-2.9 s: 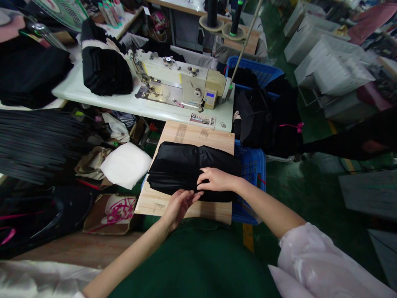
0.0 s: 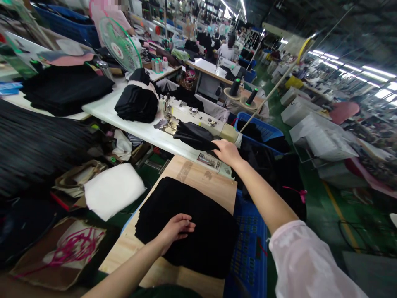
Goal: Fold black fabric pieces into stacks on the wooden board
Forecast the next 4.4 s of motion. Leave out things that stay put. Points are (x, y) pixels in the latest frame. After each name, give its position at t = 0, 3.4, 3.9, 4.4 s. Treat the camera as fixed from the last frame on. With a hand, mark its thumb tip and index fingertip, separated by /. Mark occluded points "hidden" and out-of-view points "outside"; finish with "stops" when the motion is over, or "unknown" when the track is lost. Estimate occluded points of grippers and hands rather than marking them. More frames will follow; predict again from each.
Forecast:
small stack of black fabric pieces: (196, 137) (202, 161) stops
large stack of black fabric pieces: (187, 225) (183, 234) (221, 241) (191, 231)
right hand: (212, 151)/(209, 144) (226, 193)/(212, 198) unknown

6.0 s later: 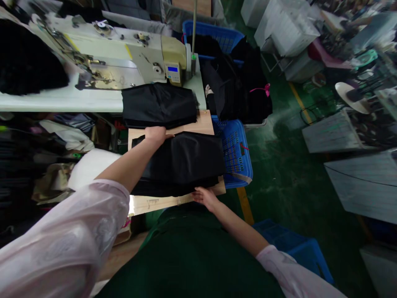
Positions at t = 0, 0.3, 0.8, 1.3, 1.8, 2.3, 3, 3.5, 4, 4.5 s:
right hand: (195, 188)/(195, 191) (205, 176)/(204, 178) (184, 150)/(191, 137) (189, 184)/(185, 177) (193, 173)/(190, 175) (192, 177)/(190, 179) (193, 175)/(189, 172) (191, 183)/(189, 180) (193, 175)/(193, 177) (189, 184)/(188, 182)

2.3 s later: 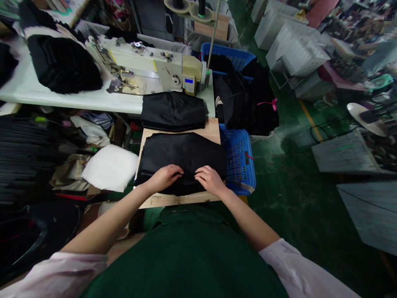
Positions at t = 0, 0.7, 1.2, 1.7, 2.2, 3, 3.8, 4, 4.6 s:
left hand: (182, 175)/(182, 175) (182, 175)/(183, 175) (185, 150)/(189, 151) (189, 166)/(189, 166) (181, 166)/(183, 166) (184, 177)/(184, 180) (187, 139)/(194, 135) (182, 136)/(186, 130) (183, 169)/(186, 170)
right hand: (196, 178)/(194, 179) (197, 176)/(194, 173) (194, 183)/(193, 181) (197, 176)/(196, 178) (192, 184)/(192, 182) (196, 178)/(195, 180) (191, 184)/(187, 181) (192, 180)/(188, 180) (190, 183)/(190, 182)

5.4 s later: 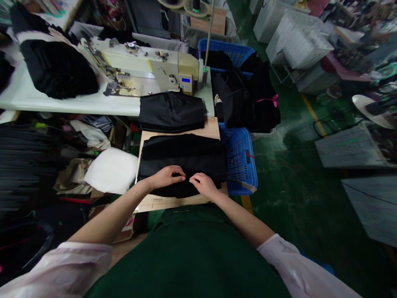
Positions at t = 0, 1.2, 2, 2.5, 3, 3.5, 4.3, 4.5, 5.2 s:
left hand: (184, 179)/(186, 179) (179, 156)/(191, 155) (182, 173)/(183, 174) (176, 168)/(175, 168) (183, 177)/(186, 177) (186, 177)/(186, 177) (184, 176)/(188, 175) (186, 175)/(195, 175) (182, 146)/(186, 141)
right hand: (190, 180)/(189, 183) (190, 188)/(187, 182) (195, 174)/(192, 174) (190, 184)/(188, 183) (191, 181)/(190, 183) (194, 176)/(190, 174) (192, 184)/(189, 180) (191, 185)/(189, 180) (191, 184)/(191, 183)

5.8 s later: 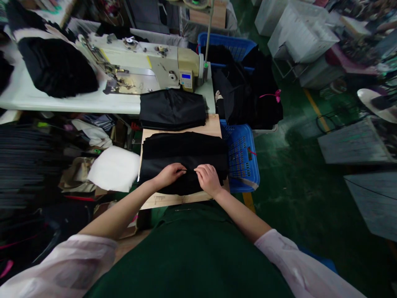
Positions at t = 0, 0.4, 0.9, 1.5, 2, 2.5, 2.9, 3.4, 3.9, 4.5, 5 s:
left hand: (185, 172)/(187, 173) (181, 169)/(182, 172) (182, 175)/(191, 172) (181, 140)/(183, 136) (187, 171)/(189, 168) (185, 175)/(184, 178) (183, 177)/(181, 183) (181, 171)/(181, 170) (184, 178)/(186, 177) (183, 147)/(194, 140) (187, 160)/(190, 158)
right hand: (196, 174)/(193, 172) (193, 181)/(193, 181) (194, 183)/(189, 181) (198, 180)/(195, 179) (198, 166)/(197, 167) (197, 175)/(194, 178) (199, 179)/(195, 179) (195, 188)/(193, 181) (196, 177)/(196, 178) (191, 188)/(188, 179) (192, 185)/(189, 180)

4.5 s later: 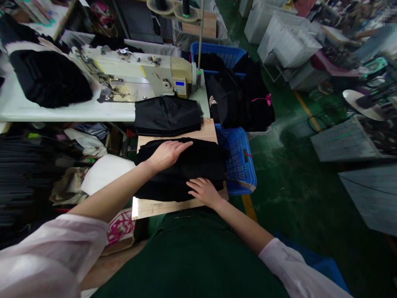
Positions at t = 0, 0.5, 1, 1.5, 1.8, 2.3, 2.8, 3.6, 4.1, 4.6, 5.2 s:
left hand: (180, 153)/(190, 145) (183, 165)/(187, 163) (184, 183)/(185, 186) (182, 185)/(182, 189) (184, 181)/(185, 182) (182, 178)/(181, 176) (180, 182)/(184, 183) (182, 182)/(189, 174) (182, 149)/(182, 147) (185, 183)/(186, 182) (175, 182)/(181, 183)
right hand: (189, 193)/(186, 184) (190, 191)/(187, 185) (193, 183)/(190, 185) (194, 187)/(192, 189) (194, 182)/(192, 182) (191, 191)/(189, 189) (193, 180)/(191, 183) (191, 193)/(187, 187) (191, 191)/(189, 187) (194, 182)/(192, 182) (188, 193)/(187, 192)

